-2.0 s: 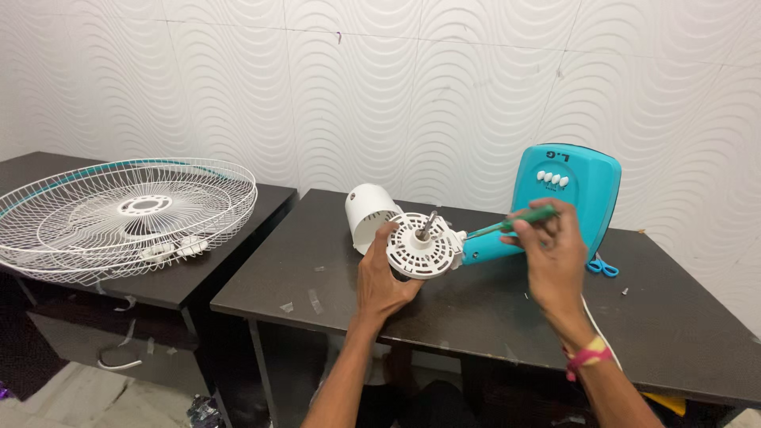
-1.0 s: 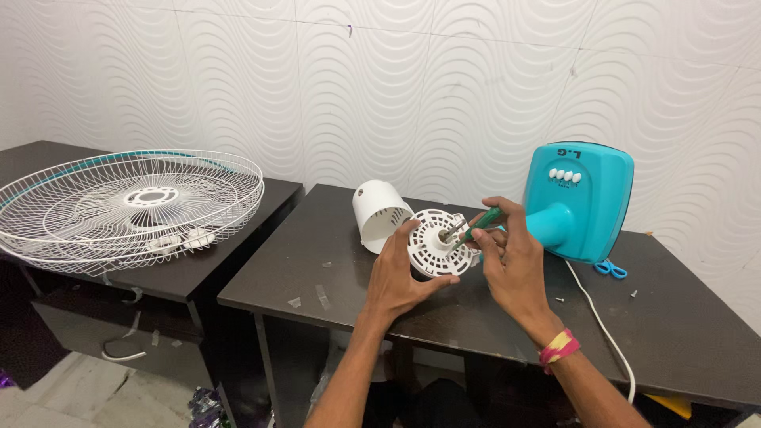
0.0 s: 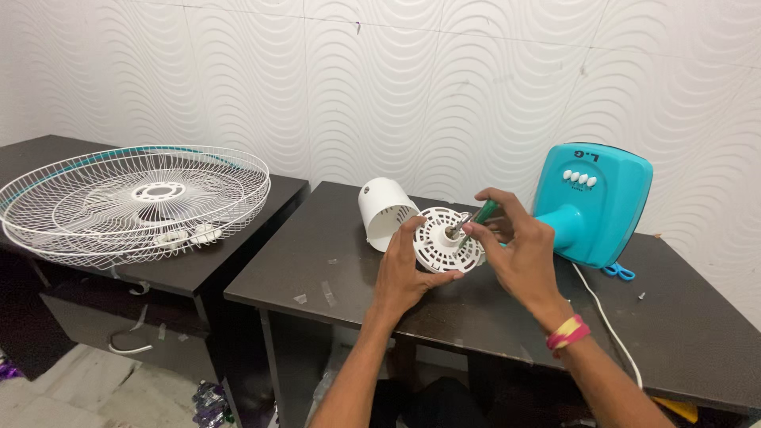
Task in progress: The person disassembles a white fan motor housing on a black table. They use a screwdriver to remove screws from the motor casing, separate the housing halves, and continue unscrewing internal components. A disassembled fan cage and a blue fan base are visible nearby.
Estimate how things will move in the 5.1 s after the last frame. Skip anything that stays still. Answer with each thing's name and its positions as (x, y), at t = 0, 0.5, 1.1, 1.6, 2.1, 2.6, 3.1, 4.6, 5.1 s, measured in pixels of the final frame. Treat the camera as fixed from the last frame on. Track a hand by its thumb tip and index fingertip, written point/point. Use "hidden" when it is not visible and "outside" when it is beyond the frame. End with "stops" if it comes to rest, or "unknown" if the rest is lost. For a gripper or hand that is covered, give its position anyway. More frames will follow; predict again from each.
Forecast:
green-handled screwdriver: (478, 219) (477, 222) (475, 228) (476, 223) (478, 223) (473, 225) (462, 232) (472, 232) (475, 233)
right hand: (465, 224)/(479, 196) (472, 229)/(470, 208) (479, 228)/(471, 201) (462, 222)/(473, 206) (459, 222)/(486, 216) (463, 234)/(472, 219) (451, 225)/(464, 211) (479, 236)/(471, 215) (465, 238)/(471, 210)

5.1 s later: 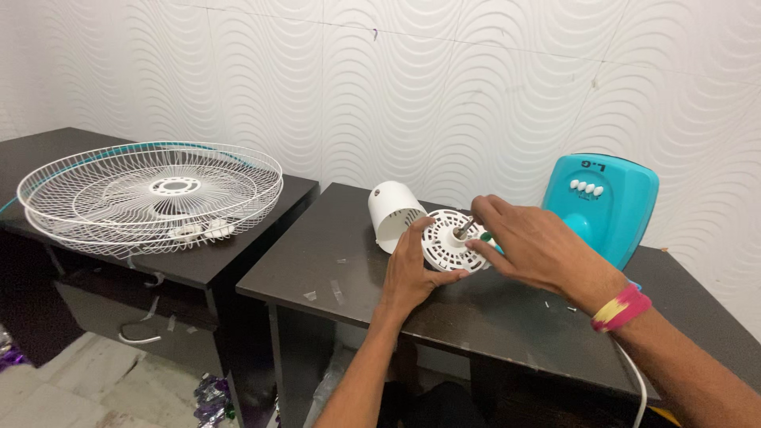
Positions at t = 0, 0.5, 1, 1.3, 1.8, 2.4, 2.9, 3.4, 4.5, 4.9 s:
right hand: (475, 241)/(481, 215) (481, 247)/(474, 226) (483, 238)/(479, 210) (488, 238)/(479, 217) (483, 240)/(474, 221) (480, 246)/(468, 224) (471, 240)/(479, 223) (488, 249)/(475, 230) (483, 242)/(480, 228) (496, 229)/(489, 223)

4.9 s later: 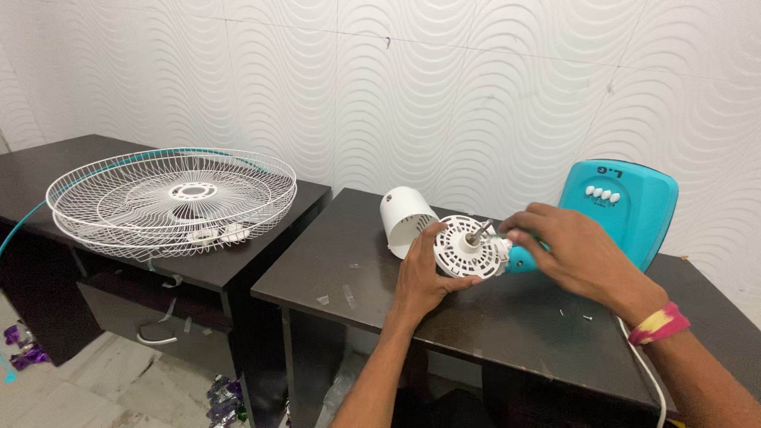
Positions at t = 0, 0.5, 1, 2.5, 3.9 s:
green-handled screwdriver: (509, 235) (510, 264) (491, 270) (498, 277) (506, 279)
right hand: (510, 236)/(503, 230) (478, 264)/(494, 254) (479, 265)/(483, 254) (477, 262)/(479, 256) (476, 265)/(485, 262)

